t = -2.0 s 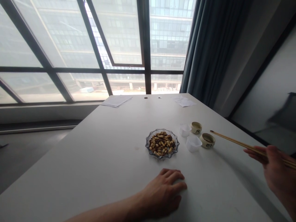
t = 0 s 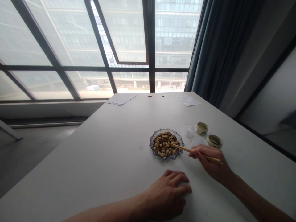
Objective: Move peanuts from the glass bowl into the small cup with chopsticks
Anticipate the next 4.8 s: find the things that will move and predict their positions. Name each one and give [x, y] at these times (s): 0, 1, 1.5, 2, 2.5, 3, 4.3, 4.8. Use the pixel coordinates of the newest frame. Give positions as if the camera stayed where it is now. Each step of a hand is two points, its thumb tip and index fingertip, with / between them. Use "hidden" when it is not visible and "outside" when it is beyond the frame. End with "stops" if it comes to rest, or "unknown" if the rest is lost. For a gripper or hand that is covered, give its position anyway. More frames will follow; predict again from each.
pair of wooden chopsticks: [197, 154] [190, 150] [192, 150] [191, 151] [193, 153] [196, 152] [208, 143] [264, 156]
right hand: [193, 151]/[191, 158] [182, 151]/[183, 156] [185, 150]/[185, 154] [185, 150]/[189, 159] [188, 148]/[192, 159] [191, 147]/[195, 160] [215, 134]/[207, 143] [280, 152]/[263, 157]

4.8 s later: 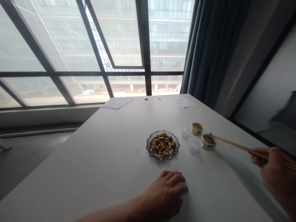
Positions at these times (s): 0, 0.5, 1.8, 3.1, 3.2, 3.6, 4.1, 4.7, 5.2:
pair of wooden chopsticks: [253, 152] [245, 154] [190, 151] [189, 152] [189, 153] [191, 152] [190, 151] [192, 150] [204, 145]
right hand: [267, 147]/[253, 153] [248, 146]/[237, 149] [189, 144]/[186, 150] [186, 146]/[186, 156] [186, 146]/[186, 155] [187, 146]/[186, 153] [187, 144]/[186, 153] [192, 141]/[190, 152] [210, 135]/[203, 144]

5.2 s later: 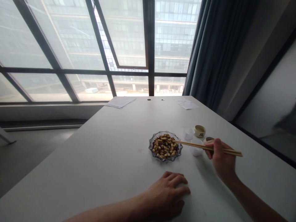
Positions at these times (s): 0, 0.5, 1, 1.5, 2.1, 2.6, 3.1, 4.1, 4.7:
pair of wooden chopsticks: [207, 148] [217, 150] [194, 150] [193, 153] [193, 153] [195, 150] [196, 150] [194, 149] [194, 148]
right hand: [214, 137]/[206, 147] [215, 142]/[211, 148] [190, 145]/[190, 153] [190, 148]/[190, 156] [192, 145]/[190, 154] [198, 140]/[195, 152] [195, 141]/[192, 151] [190, 141]/[191, 153] [198, 138]/[194, 148]

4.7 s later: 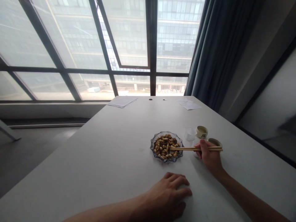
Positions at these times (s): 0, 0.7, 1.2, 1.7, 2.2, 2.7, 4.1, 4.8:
pair of wooden chopsticks: [196, 149] [196, 149] [208, 143] [263, 158] [247, 158] [195, 150] [221, 146] [267, 162]
right hand: [200, 139]/[196, 149] [201, 139]/[195, 148] [219, 133]/[209, 142] [268, 148]/[256, 155] [244, 149]/[235, 152] [190, 143]/[191, 154] [221, 136]/[213, 143] [272, 152]/[263, 159]

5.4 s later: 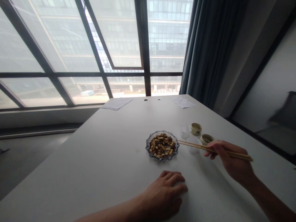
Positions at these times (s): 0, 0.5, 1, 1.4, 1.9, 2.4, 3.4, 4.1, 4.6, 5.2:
pair of wooden chopsticks: [215, 150] [188, 150] [188, 145] [187, 142] [241, 146] [256, 153] [190, 149] [189, 149] [193, 149] [190, 149]
right hand: [212, 143]/[208, 149] [182, 147]/[186, 157] [181, 139]/[185, 150] [183, 134]/[187, 148] [247, 135]/[237, 144] [260, 145]/[254, 151] [188, 143]/[186, 151] [187, 143]/[185, 150] [189, 143]/[189, 150] [186, 144]/[187, 155]

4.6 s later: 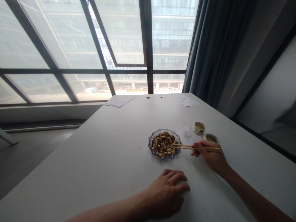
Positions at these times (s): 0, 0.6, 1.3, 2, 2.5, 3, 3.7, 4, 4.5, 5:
pair of wooden chopsticks: [197, 148] [194, 148] [196, 147] [260, 154] [220, 152] [193, 146] [196, 146] [199, 146] [195, 144] [192, 144]
right hand: [193, 142]/[192, 149] [189, 143]/[190, 154] [199, 137]/[195, 148] [261, 143]/[254, 150] [215, 144]/[213, 153] [184, 140]/[192, 154] [188, 141]/[192, 153] [194, 139]/[196, 152] [186, 139]/[194, 153] [185, 137]/[196, 151]

